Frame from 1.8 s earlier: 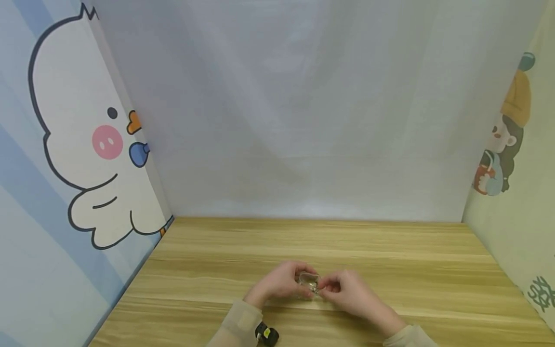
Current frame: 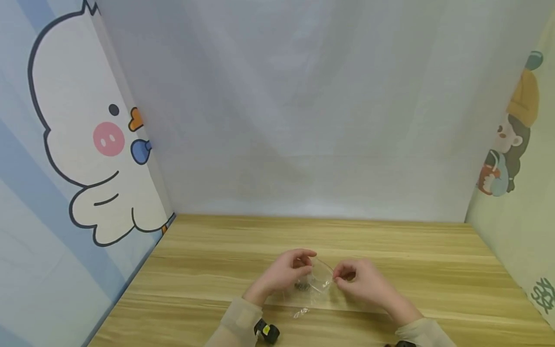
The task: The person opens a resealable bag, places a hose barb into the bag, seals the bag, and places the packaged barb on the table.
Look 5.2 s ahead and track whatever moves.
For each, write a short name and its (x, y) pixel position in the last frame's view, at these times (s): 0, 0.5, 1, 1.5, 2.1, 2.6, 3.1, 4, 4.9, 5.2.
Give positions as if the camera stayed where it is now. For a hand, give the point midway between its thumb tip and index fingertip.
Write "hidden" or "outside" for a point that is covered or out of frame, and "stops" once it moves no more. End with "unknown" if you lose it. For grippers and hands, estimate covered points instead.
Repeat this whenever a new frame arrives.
clear resealable bag with small metal parts: (310, 286) (311, 288) (311, 278) (313, 275) (322, 267) (330, 260) stops
left hand: (309, 256) (308, 259) (304, 247) (303, 243) (307, 238) (310, 237) (309, 236) (313, 237) (320, 239) (322, 239)
right hand: (328, 274) (328, 268) (326, 261) (329, 257) (338, 245) (344, 239) (343, 238) (339, 241) stops

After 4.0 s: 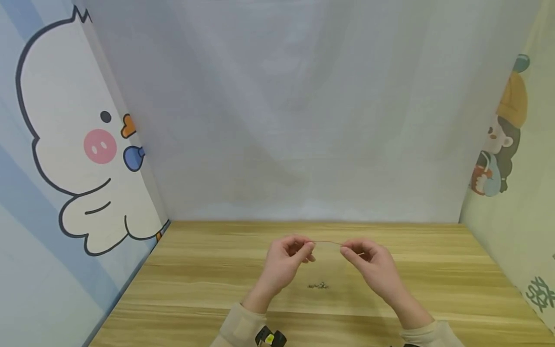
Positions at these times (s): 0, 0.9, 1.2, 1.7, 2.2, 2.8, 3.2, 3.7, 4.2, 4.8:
clear resealable bag with small metal parts: (324, 265) (326, 266) (326, 266) (325, 269) (327, 272) (326, 276) (328, 279) (328, 280) (328, 273) (327, 281)
left hand: (309, 241) (316, 242) (318, 242) (319, 245) (322, 249) (323, 253) (322, 258) (322, 256) (313, 250) (312, 254)
right hand: (334, 244) (333, 246) (333, 247) (330, 249) (329, 252) (326, 255) (325, 259) (329, 256) (336, 255) (339, 259)

